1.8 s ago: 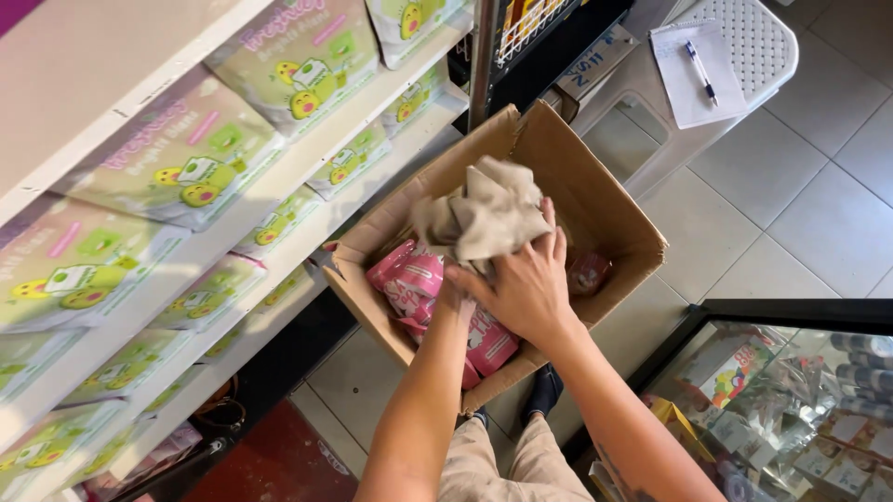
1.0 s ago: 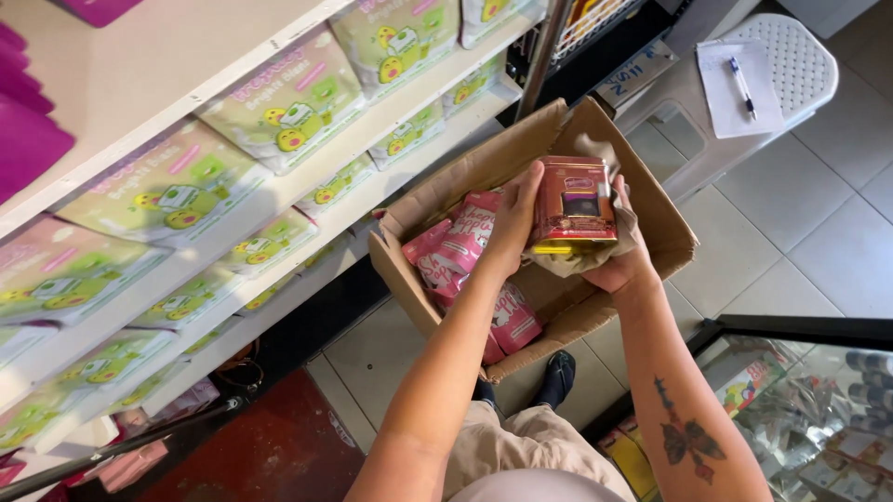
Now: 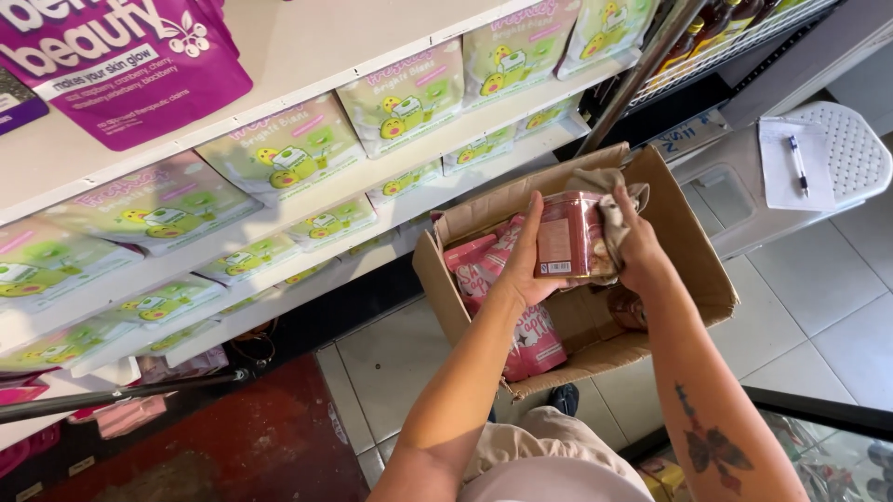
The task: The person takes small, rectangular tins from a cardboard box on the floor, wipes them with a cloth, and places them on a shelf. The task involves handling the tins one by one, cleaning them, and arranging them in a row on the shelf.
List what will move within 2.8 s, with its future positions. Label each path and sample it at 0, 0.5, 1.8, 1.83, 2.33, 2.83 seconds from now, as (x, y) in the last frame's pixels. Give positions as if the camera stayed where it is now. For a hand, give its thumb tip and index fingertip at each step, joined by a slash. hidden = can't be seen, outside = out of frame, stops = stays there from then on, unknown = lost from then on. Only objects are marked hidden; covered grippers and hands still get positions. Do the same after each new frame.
beige cloth: (614, 216) (616, 212) (634, 230) (638, 228) (666, 192) (612, 148)
reddish rectangular tin: (569, 237) (570, 228) (594, 205) (596, 202) (600, 181) hidden
left hand: (529, 197)/(583, 213) (528, 180)/(553, 206) (593, 185)/(559, 192) (610, 187)/(561, 187) (637, 206)/(560, 163) (627, 200)/(610, 147)
right hand: (622, 186)/(595, 196) (608, 182)/(594, 189) (630, 185)/(597, 205) (627, 188)/(594, 206) (658, 181)/(641, 196) (612, 145)/(619, 136)

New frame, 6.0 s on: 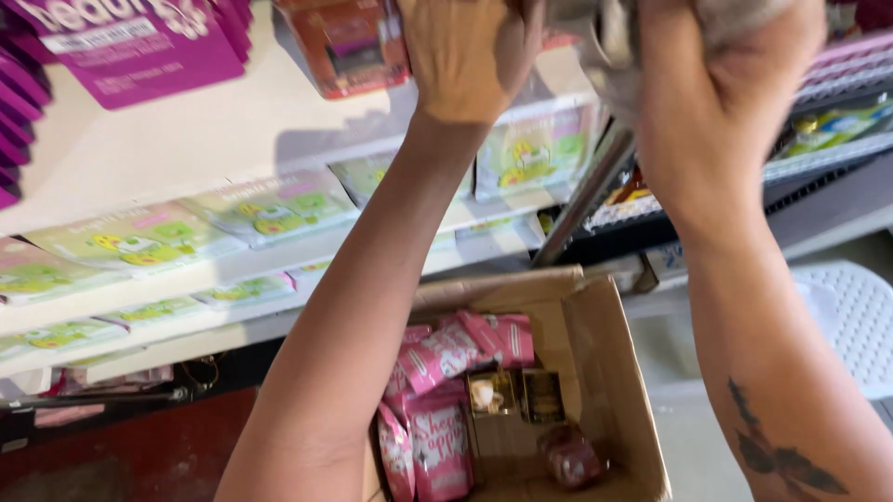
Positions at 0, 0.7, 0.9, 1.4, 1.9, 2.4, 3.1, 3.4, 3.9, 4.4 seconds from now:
beige cloth: (614, 49) (610, 407) (602, 413) (630, 408) (572, 347) (545, 295) (535, 303) (503, 296) (480, 305) (519, 289)
reddish rectangular tin: (569, 456) (569, 456) (569, 456) (581, 438) (515, 362) (498, 343) (483, 331) (469, 348) (488, 352) (508, 356)
left hand: (534, 3)/(516, 31) (530, 407)/(559, 392) (532, 444)/(560, 431) (559, 461)/(583, 409) (495, 339)/(530, 315) (459, 319)/(487, 315) (462, 304)/(463, 301) (451, 311)/(470, 301) (451, 306)/(492, 301) (464, 323)/(512, 323)
right hand: outside/(657, 19) (600, 410)/(601, 412) (594, 424)/(603, 431) (627, 421)/(623, 417) (547, 406)/(567, 374) (551, 300)/(537, 323) (493, 322)/(505, 324) (470, 322)/(507, 315) (433, 361)/(488, 345) (520, 273)/(540, 292)

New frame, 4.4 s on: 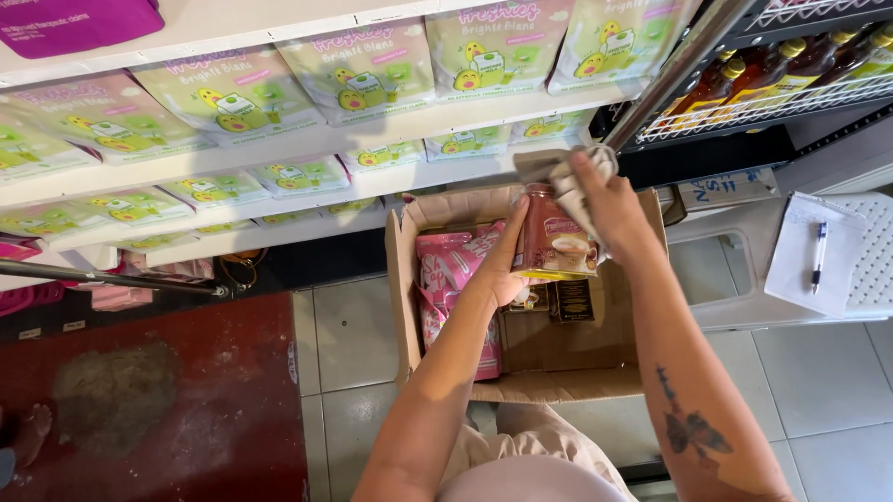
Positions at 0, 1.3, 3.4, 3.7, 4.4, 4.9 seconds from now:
beige cloth: (572, 179) (561, 177) hidden hidden (598, 244) (545, 315)
reddish rectangular tin: (558, 237) (506, 174) hidden hidden hidden hidden
left hand: (523, 201)/(560, 213) (494, 177)/(524, 170) unknown
right hand: (579, 157)/(590, 187) (543, 190)/(564, 175) unknown

